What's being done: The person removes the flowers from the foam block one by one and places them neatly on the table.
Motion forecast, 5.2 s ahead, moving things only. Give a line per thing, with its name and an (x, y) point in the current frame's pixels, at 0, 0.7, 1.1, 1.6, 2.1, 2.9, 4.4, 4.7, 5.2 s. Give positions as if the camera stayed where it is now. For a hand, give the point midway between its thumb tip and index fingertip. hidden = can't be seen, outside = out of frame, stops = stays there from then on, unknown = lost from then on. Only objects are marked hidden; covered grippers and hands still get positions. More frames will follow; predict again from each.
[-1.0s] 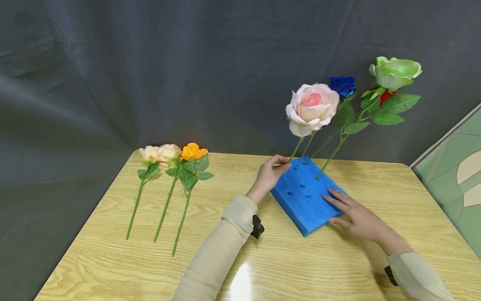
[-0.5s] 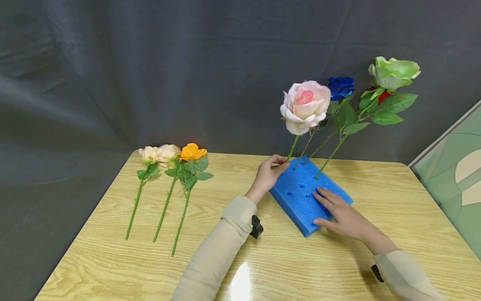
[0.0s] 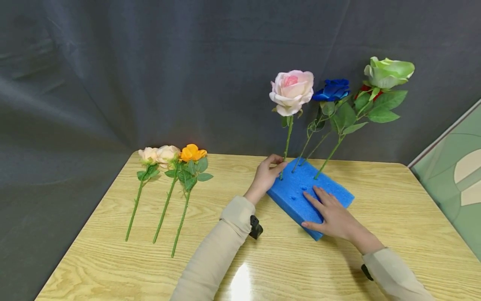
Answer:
pale pink rose: (290, 120) (286, 119) (286, 120) (287, 120) (281, 114) (270, 131) (234, 171) (224, 174) (213, 177)
red rose: (364, 97) (350, 96) stops
left hand: (292, 162) (292, 164) (293, 166) (293, 165) (291, 158) (275, 168) (237, 201) (226, 202) (215, 204)

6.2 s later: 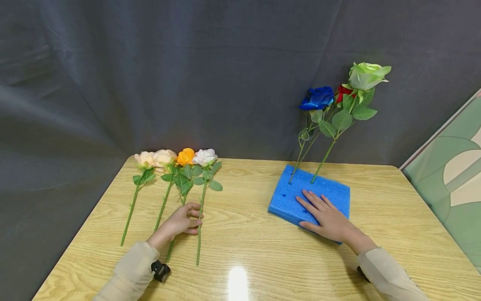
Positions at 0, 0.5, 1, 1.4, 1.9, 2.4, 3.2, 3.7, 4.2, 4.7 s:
blue rose: (310, 125) (310, 125) (310, 125) (310, 125) (310, 125) (310, 125) (310, 125) (310, 125) (310, 125) (299, 134)
left hand: (207, 214) (206, 215) (210, 200) (234, 194) (254, 189) (270, 187) (288, 179) (296, 177) (299, 175) (301, 175)

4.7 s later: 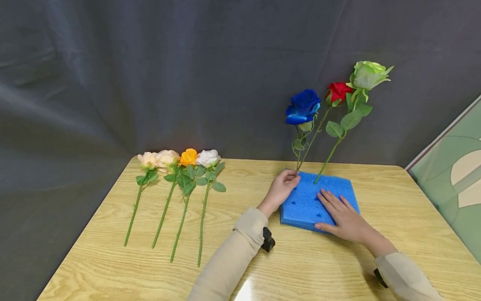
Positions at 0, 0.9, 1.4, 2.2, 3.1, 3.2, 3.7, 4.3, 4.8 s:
blue rose: (302, 134) (276, 137) (273, 133) (269, 153) (252, 178) (244, 180) (226, 182) (227, 184) (231, 184)
left hand: (305, 175) (298, 170) (295, 167) (285, 189) (261, 206) (253, 207) (232, 208) (234, 208) (234, 203)

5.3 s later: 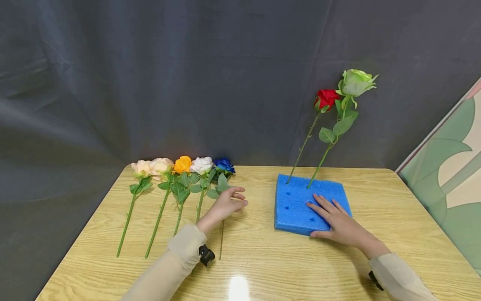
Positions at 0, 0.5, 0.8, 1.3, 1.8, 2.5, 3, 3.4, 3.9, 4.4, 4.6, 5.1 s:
red rose: (313, 125) (313, 125) (313, 125) (313, 125) (313, 125) (307, 144) (269, 137) (251, 129) (257, 129) (258, 141) (258, 153) (253, 171)
left hand: (252, 195) (276, 188) (283, 184) (289, 178) (292, 178) (297, 181) (288, 177) (281, 171) (281, 169) (274, 181) (271, 187) (262, 200)
right hand: (313, 219) (315, 219) (316, 220) (317, 217) (325, 204) unknown

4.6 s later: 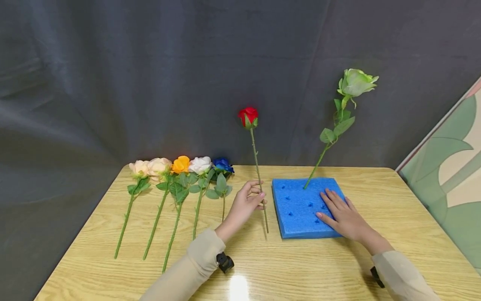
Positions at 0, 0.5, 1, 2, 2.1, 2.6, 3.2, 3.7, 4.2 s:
red rose: (256, 156) (251, 175) (245, 187) (240, 195) (240, 196) (242, 199) (243, 195) stops
left hand: (270, 188) (261, 200) (254, 210) (248, 219) (248, 219) (248, 221) (263, 197) (290, 183) (305, 181)

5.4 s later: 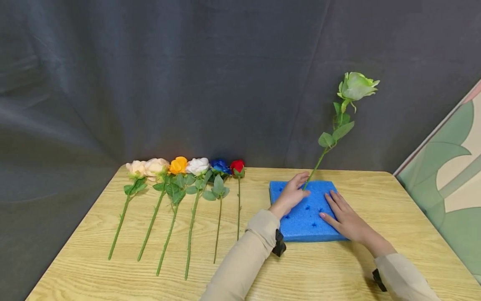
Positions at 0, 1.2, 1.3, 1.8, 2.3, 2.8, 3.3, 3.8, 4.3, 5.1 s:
light green rose: (339, 125) (288, 134) (284, 136) (265, 127) (271, 131) (268, 150) (263, 170) (259, 186) (259, 200) (255, 205)
left hand: (316, 181) (306, 180) (305, 180) (297, 172) (295, 181) (285, 198) (275, 214) (268, 222) (269, 232) (265, 236)

